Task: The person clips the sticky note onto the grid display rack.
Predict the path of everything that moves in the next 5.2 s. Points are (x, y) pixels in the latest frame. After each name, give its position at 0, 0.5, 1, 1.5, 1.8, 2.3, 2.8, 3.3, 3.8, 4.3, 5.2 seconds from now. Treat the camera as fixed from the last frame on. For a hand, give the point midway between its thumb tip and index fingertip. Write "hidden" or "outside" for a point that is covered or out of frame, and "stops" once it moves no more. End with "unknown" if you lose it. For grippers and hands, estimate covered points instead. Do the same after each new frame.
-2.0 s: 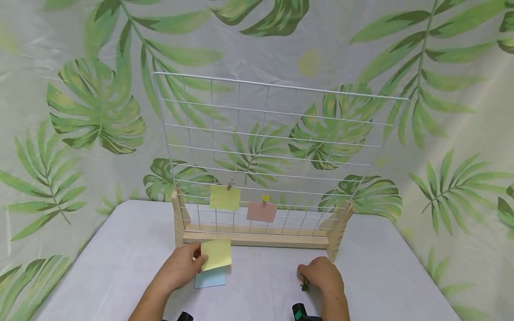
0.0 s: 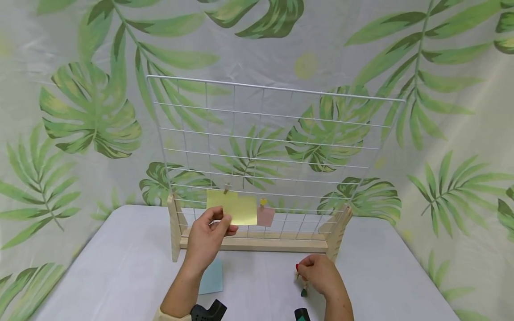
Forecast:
yellow sticky note: (240, 210) (252, 203) (255, 194) (260, 192) (260, 193) (262, 193) (261, 193) (261, 193) stops
wooden clip with red heart: (297, 271) (295, 271) (293, 269) (294, 269) (294, 263) (288, 242) (283, 210) (277, 188) (270, 177) stops
left hand: (234, 213) (243, 204) (246, 201) (249, 199) (251, 200) (251, 200) (251, 199) (251, 199) (252, 199) (252, 198) (247, 199)
right hand: (302, 267) (300, 267) (298, 266) (298, 265) (299, 258) (293, 237) (290, 208) (284, 185) (276, 174) stops

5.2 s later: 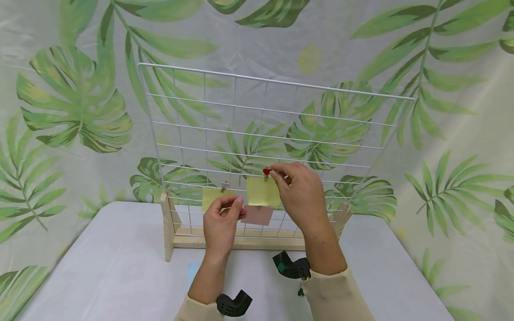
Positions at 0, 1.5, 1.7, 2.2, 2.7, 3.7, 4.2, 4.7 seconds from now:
light blue sticky note: (194, 274) (194, 274) (194, 274) (194, 274) (194, 274) (208, 286) (216, 275) (230, 255)
wooden clip with green heart: (300, 290) (300, 290) (300, 290) (300, 290) (300, 290) (299, 285) (299, 284) (298, 277)
left hand: (245, 198) (243, 201) (245, 203) (241, 216) (222, 252) (201, 269) (204, 265) (215, 252)
right hand: (274, 172) (284, 249) (300, 251) (306, 264) (309, 268) (302, 285) stops

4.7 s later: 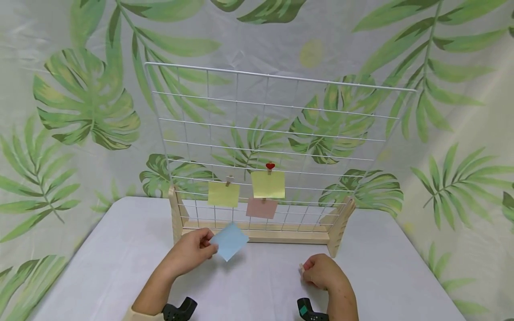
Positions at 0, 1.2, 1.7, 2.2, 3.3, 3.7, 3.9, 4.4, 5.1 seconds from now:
light blue sticky note: (230, 242) (287, 227) (300, 216) (302, 213) (299, 212) stops
wooden clip with green heart: (302, 269) (315, 258) (325, 254) (325, 251) (306, 206) (303, 201) stops
left hand: (221, 245) (275, 230) (288, 225) stops
right hand: (307, 274) (320, 255) (332, 251) (330, 245) (313, 205) (309, 200) (308, 201) stops

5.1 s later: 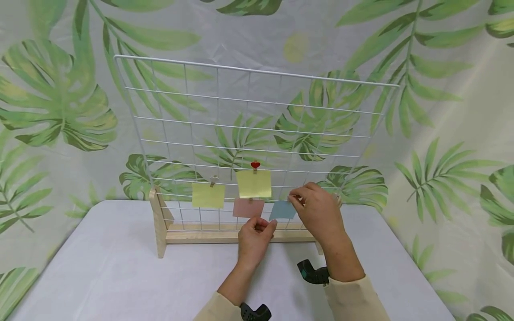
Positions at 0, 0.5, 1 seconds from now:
right hand: (292, 198) (290, 203) (285, 224)

